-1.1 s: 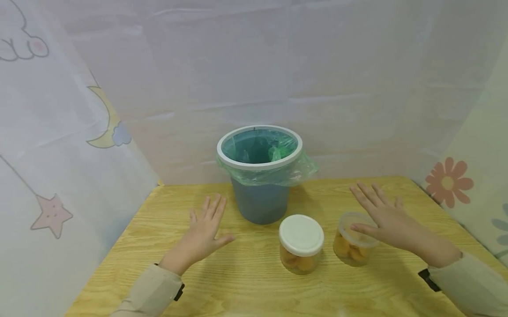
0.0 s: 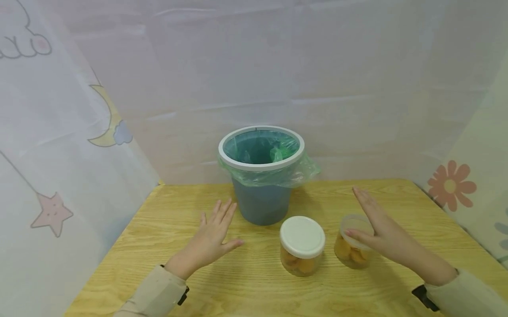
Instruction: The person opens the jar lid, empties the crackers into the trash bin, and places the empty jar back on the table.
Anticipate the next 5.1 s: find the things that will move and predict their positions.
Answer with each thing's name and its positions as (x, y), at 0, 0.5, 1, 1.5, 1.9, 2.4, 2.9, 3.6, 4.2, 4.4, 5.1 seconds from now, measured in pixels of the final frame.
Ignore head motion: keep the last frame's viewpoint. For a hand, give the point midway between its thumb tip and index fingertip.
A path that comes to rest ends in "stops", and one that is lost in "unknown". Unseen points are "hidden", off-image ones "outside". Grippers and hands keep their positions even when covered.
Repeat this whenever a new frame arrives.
right hand: (355, 209) (343, 219) (337, 230) (329, 246) (323, 250) (314, 249) stops

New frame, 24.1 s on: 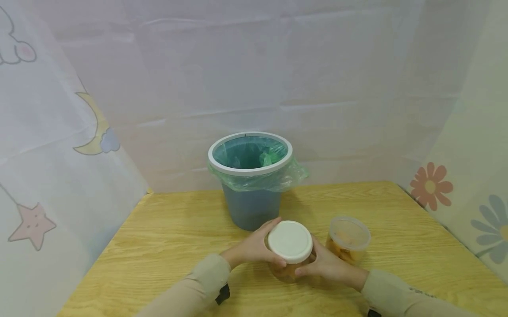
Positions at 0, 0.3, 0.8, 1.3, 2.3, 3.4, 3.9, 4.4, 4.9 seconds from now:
white round jar lid: (290, 240) (290, 241) (290, 240) (289, 237) (264, 238) (240, 242) (232, 247) (231, 251) (227, 256)
left hand: (290, 239) (289, 240) (290, 239) (288, 237) (264, 238) (239, 243) (233, 247) (232, 251) (226, 259)

